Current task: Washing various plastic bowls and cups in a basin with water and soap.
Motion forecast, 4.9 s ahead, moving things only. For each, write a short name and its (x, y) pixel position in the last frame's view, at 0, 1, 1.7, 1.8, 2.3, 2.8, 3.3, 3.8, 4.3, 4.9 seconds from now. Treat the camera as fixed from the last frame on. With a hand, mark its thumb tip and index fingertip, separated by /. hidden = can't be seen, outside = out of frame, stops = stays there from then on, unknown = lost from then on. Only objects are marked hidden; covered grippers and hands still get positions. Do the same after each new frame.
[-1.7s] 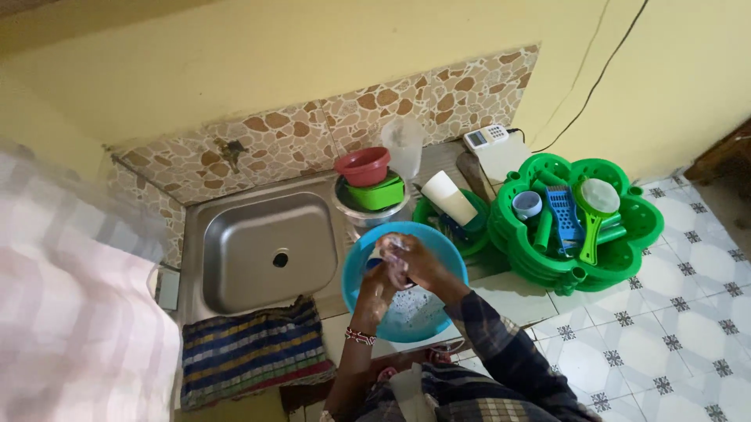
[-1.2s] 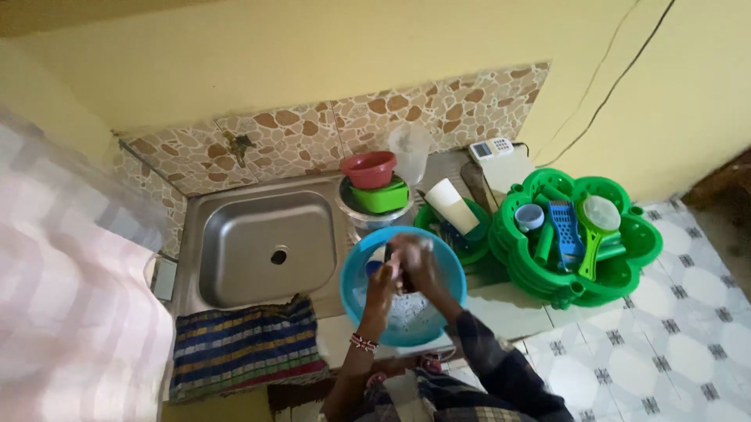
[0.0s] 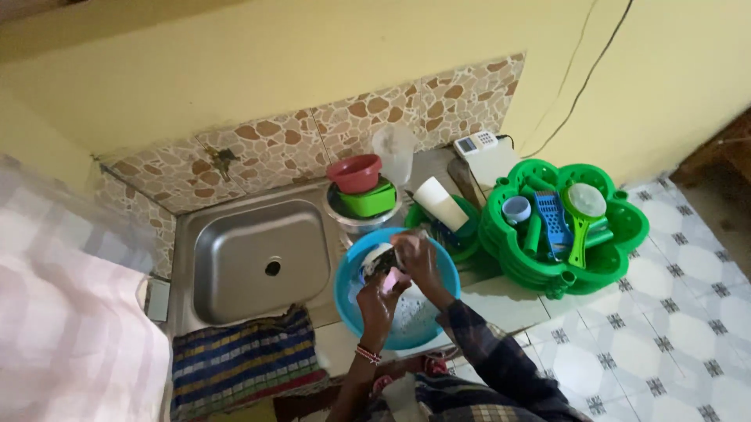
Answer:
black mug with pink handle and interior: (388, 270) (391, 264) (373, 261) (376, 262) (385, 267) (387, 268) (387, 270) (387, 269) (370, 272) (375, 277)
left hand: (405, 280)/(400, 278) (371, 278)/(378, 280) (352, 276)/(362, 267) (352, 276)/(362, 265) (355, 276)/(367, 267) (356, 276)/(366, 277) (358, 277)/(368, 279) (358, 275)/(367, 279) (364, 271)/(375, 263) (392, 281)/(389, 267)
right hand: (406, 259)/(399, 245) (406, 251)/(403, 236) (397, 264)/(393, 252) (401, 261)/(393, 250) (412, 257)/(404, 240) (410, 252)/(401, 242) (410, 256)/(402, 245) (417, 250)/(405, 245) (399, 263)/(383, 262) (403, 250)/(392, 234)

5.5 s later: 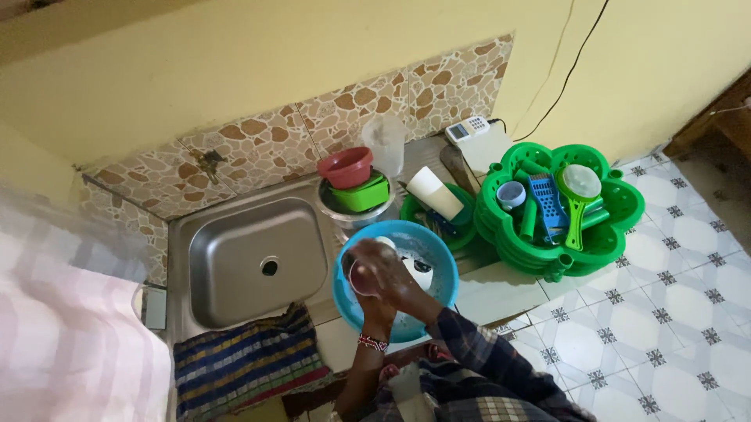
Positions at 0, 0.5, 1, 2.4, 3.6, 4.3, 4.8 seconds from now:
black mug with pink handle and interior: (361, 273) (356, 266) (359, 269) (378, 253) (391, 237) (379, 251) (378, 242)
white mug with black interior: (419, 273) (397, 278) (398, 256) (413, 280) stops
left hand: (363, 276)/(367, 258) (340, 275)/(354, 271) (343, 284)/(354, 281) (356, 258)/(371, 246) (364, 252)/(381, 248) (357, 245)/(366, 240) (375, 248)/(372, 236)
right hand: (371, 269)/(369, 244) (401, 300)/(395, 255) (412, 283)/(414, 234) (373, 289)/(353, 261) (387, 252)/(386, 238) (375, 266)/(375, 261) (366, 236)/(352, 231)

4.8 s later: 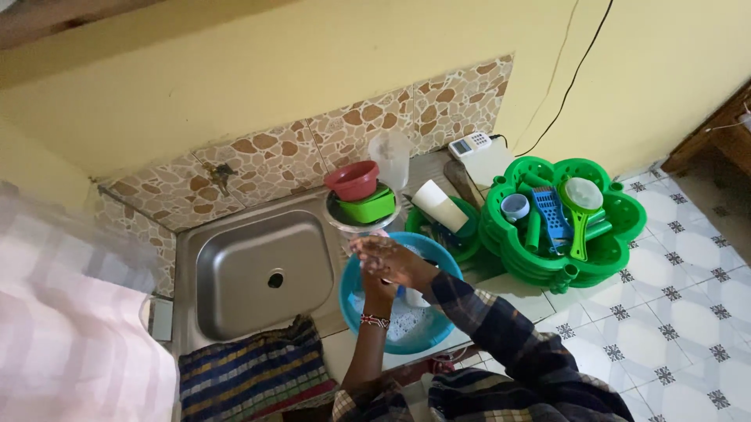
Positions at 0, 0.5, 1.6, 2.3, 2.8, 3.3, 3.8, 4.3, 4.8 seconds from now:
black mug with pink handle and interior: (379, 252) (387, 270) (377, 292) (384, 268) (396, 278) (396, 266) (397, 270) (389, 271) (386, 267)
left hand: (377, 258)/(373, 246) (359, 258)/(377, 247) (374, 268)/(372, 256) (388, 268)/(349, 239) (398, 266)/(381, 249) (392, 254)/(373, 244) (373, 268)/(383, 253) (366, 272)/(388, 261) (367, 271)/(383, 264)
right hand: (367, 246)/(353, 241) (409, 243)/(405, 237) (389, 267)/(380, 259) (400, 275)/(392, 259) (383, 218)/(385, 238) (419, 239)/(410, 248) (429, 228)/(421, 246) (420, 235)/(416, 231) (406, 266)/(401, 257)

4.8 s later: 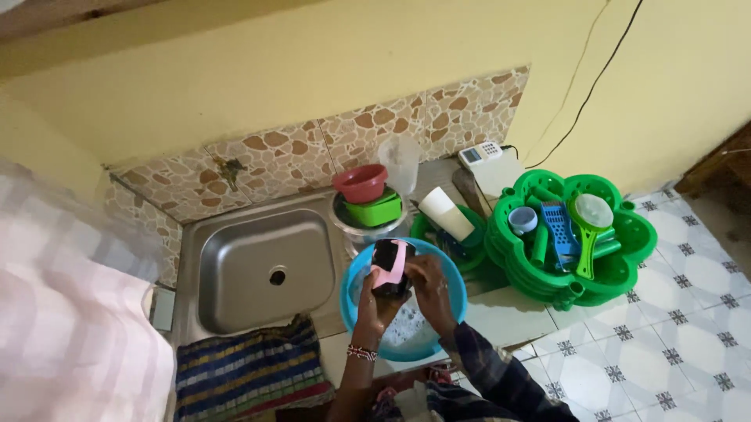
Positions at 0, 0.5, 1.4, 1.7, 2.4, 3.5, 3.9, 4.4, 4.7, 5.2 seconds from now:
black mug with pink handle and interior: (392, 267) (392, 267) (388, 285) (395, 276) (394, 272) (393, 304) (390, 296) (378, 299) (378, 293) (389, 290)
purple scrubbing cloth: hidden hidden hidden hidden hidden hidden (402, 261) (380, 301) (381, 294) (386, 294)
white mug with black interior: (427, 290) (427, 290) (427, 290) (427, 290) (427, 290) (427, 290) (420, 293) (416, 295) (424, 303) (434, 308)
left hand: (374, 271)/(390, 264) (370, 269)/(395, 267) (363, 286)/(381, 258) (386, 273)/(386, 250) (371, 273)/(378, 256) (356, 279)/(367, 276) (368, 288)/(368, 275) (354, 291)/(352, 286) (353, 291)/(353, 280) (365, 288)/(367, 276)
right hand: (413, 268)/(408, 259) (411, 264)/(405, 257) (408, 265)/(403, 259) (417, 262)/(412, 245) (415, 285)/(414, 261) (428, 283)/(422, 278) (411, 265)/(408, 261) (421, 290)/(420, 280) (416, 278)/(425, 272) (417, 259)/(423, 267)

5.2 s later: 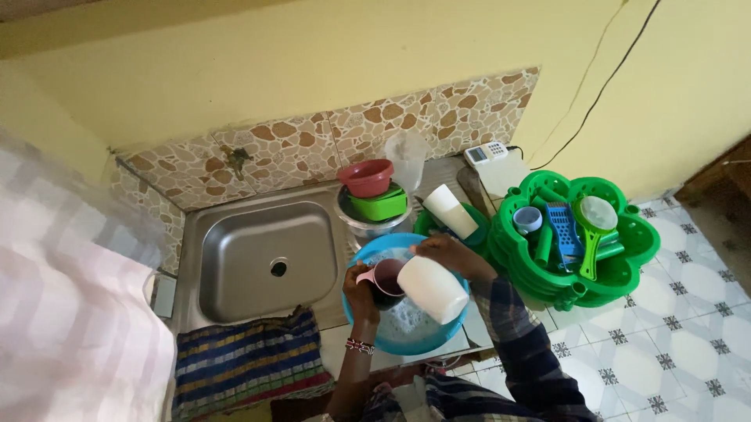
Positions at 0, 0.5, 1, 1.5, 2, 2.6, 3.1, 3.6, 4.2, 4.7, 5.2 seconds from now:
black mug with pink handle and interior: (387, 282) (386, 282) (392, 285) (392, 281) (398, 293) (402, 289) (403, 277) (394, 278) (392, 279) (416, 305) (408, 289)
purple scrubbing cloth: (384, 286) (390, 287) hidden hidden hidden hidden hidden hidden (403, 275) (413, 249) (409, 249)
white mug with black interior: (432, 290) (418, 280) (460, 279) stops
left hand: (364, 279)/(366, 268) (361, 276)/(362, 268) (373, 265)/(377, 264) (371, 259)/(372, 259) (386, 261)/(385, 264) (388, 261)/(388, 263) (392, 253)/(393, 256) (375, 251)/(376, 254) (369, 250)/(370, 254) (402, 275)/(406, 264) (381, 256)/(390, 257)
right hand: (416, 251)/(421, 260) (409, 273)/(413, 271) (371, 289)/(365, 278) (375, 297)/(365, 287) (391, 301)/(382, 288) (385, 285)/(378, 273) (390, 269)/(386, 263) (382, 289)/(373, 274) (404, 292)/(404, 260) (413, 245)/(405, 242) (423, 240)/(419, 238)

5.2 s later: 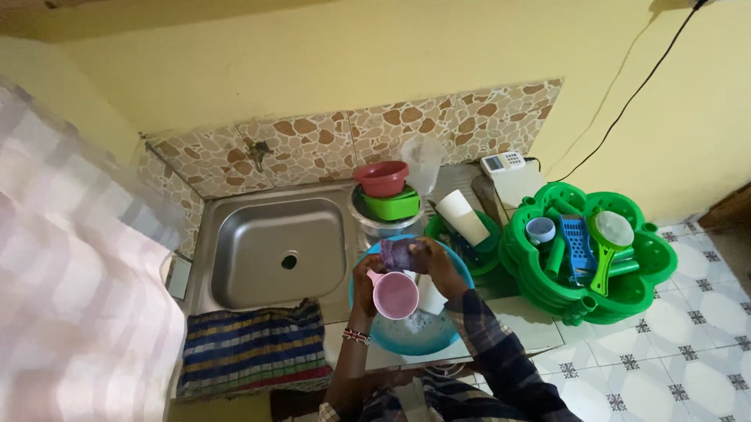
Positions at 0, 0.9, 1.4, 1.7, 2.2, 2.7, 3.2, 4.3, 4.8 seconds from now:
black mug with pink handle and interior: (395, 294) (406, 285) (403, 283) (392, 276) (402, 281) (398, 273) (403, 280) (383, 270) (407, 268)
purple scrubbing cloth: (399, 254) hidden hidden (399, 268) (405, 269) (402, 258) (413, 256) (419, 257) hidden
left hand: (372, 260)/(381, 261) (408, 259)/(390, 272) (395, 253)/(386, 267) (387, 255)/(382, 256) (384, 268)/(388, 263) (391, 267)/(386, 267) (385, 259)/(388, 253) (375, 247)/(368, 247) (400, 258)/(403, 250)
right hand: (413, 247)/(410, 245) (389, 289)/(385, 274) (386, 287)/(383, 278) (386, 277)/(387, 281) (405, 268)/(406, 258) (400, 258)/(399, 256) (417, 248)/(416, 255) (420, 242)/(407, 239) (382, 237)/(384, 232)

